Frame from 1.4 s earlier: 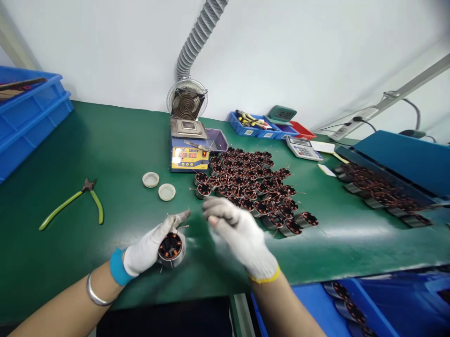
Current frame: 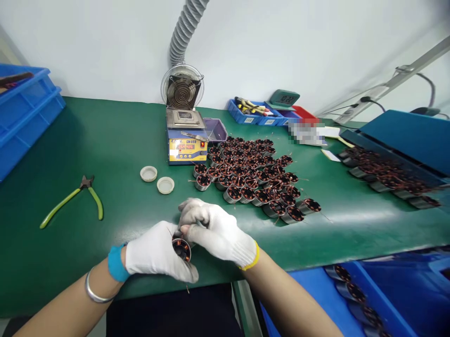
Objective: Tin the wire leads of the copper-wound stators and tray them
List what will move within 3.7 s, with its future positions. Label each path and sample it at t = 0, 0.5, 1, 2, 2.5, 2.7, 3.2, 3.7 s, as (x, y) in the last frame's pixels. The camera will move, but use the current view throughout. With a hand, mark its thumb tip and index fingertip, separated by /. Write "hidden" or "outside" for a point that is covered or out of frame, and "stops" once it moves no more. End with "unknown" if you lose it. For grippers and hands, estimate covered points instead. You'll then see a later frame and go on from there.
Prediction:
copper-wound stator: (181, 248) (170, 231) (172, 231) (163, 205) (175, 205) (178, 207) (187, 202) (185, 186)
left hand: (195, 276)/(178, 255) (170, 201)/(184, 222) (158, 193)/(173, 209) (156, 201)/(157, 187) unknown
right hand: (183, 228)/(185, 237) (181, 214)/(180, 223) (180, 214)/(179, 223) (185, 204)/(184, 200) (171, 215)/(176, 191) (183, 215)/(182, 193) (192, 205)/(190, 188) (184, 193)/(186, 177)

